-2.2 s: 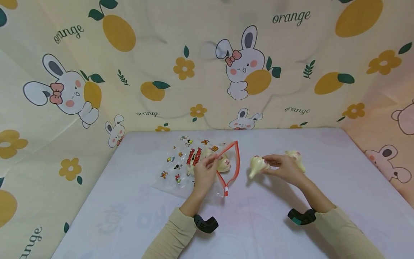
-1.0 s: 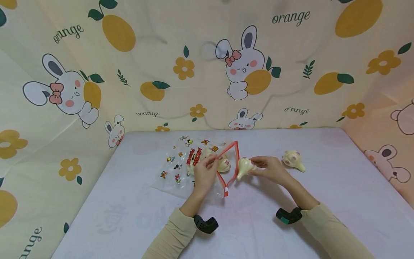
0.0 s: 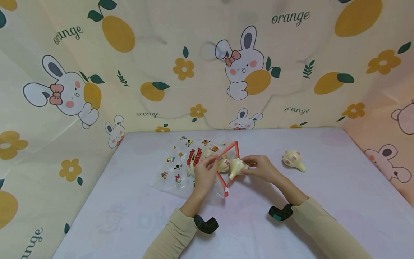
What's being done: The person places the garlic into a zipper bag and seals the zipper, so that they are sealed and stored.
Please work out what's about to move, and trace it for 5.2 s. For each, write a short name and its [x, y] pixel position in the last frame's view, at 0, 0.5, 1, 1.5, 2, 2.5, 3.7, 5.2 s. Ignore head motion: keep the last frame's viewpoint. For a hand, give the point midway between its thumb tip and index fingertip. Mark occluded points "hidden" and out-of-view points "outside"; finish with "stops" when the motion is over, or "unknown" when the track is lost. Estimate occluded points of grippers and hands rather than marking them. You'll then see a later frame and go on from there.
white garlic bulb: [236, 167] [234, 167] [231, 168] [231, 171] [231, 170] [231, 170] [225, 173] [224, 176]
right hand: [244, 166] [242, 167] [240, 168] [239, 170] [243, 171] [243, 172] [233, 174] [241, 168]

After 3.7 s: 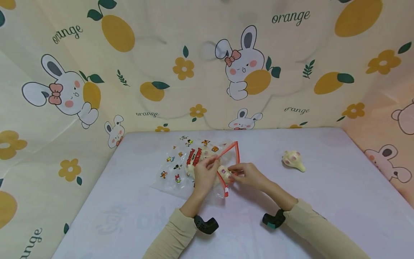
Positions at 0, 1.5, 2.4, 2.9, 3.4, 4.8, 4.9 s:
right hand: [233, 174] [241, 168] [255, 158] [268, 152] [276, 149] [298, 148] [298, 149]

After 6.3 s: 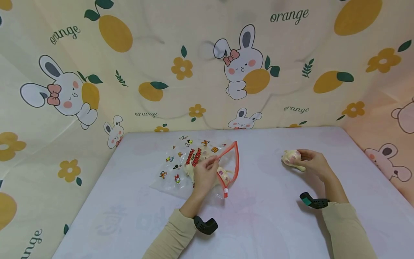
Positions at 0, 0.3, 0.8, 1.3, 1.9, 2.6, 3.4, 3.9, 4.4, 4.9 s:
white garlic bulb: [292, 158] [292, 158] [288, 157] [278, 157] [268, 158] [257, 160] [246, 161] [240, 163] [236, 165] [235, 167]
right hand: [297, 156] [297, 156] [293, 155] [283, 155] [272, 156] [262, 158] [250, 160] [244, 162] [241, 164] [240, 166]

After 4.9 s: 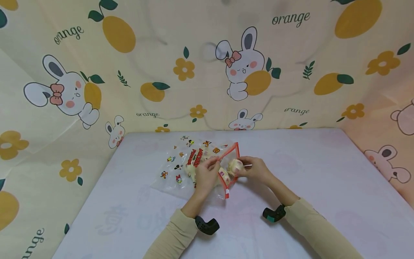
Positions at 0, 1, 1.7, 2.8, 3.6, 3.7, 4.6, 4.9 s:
white garlic bulb: [235, 168] [237, 168] [237, 168] [229, 166] [226, 165] [226, 165] hidden hidden
left hand: [223, 159] [224, 160] [223, 160] [224, 160] [224, 160] [224, 160] [229, 165] [226, 171]
right hand: [240, 166] [251, 171] [249, 173] [237, 173] [234, 171] [236, 171] [243, 182] [243, 188]

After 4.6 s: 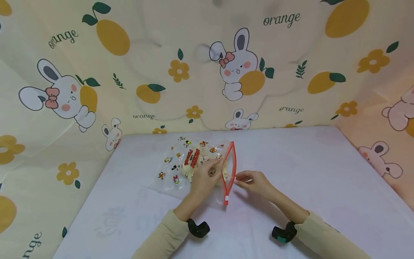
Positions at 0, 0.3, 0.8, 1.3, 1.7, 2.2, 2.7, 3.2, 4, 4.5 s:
left hand: [225, 164] [222, 170] [220, 187] [223, 196] [224, 197] [226, 198] [228, 198] stops
right hand: [240, 181] [239, 186] [234, 197] [231, 201] [230, 201] [231, 202] [230, 200] [230, 200] [230, 198] [234, 187]

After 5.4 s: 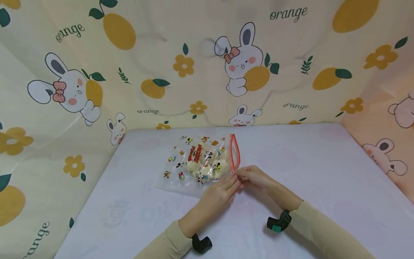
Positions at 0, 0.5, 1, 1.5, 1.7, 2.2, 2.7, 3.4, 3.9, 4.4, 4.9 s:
right hand: [236, 176] [238, 177] [243, 175] [243, 175] [244, 173] [244, 169] [243, 166] [245, 157] [246, 153] [246, 149] [246, 147]

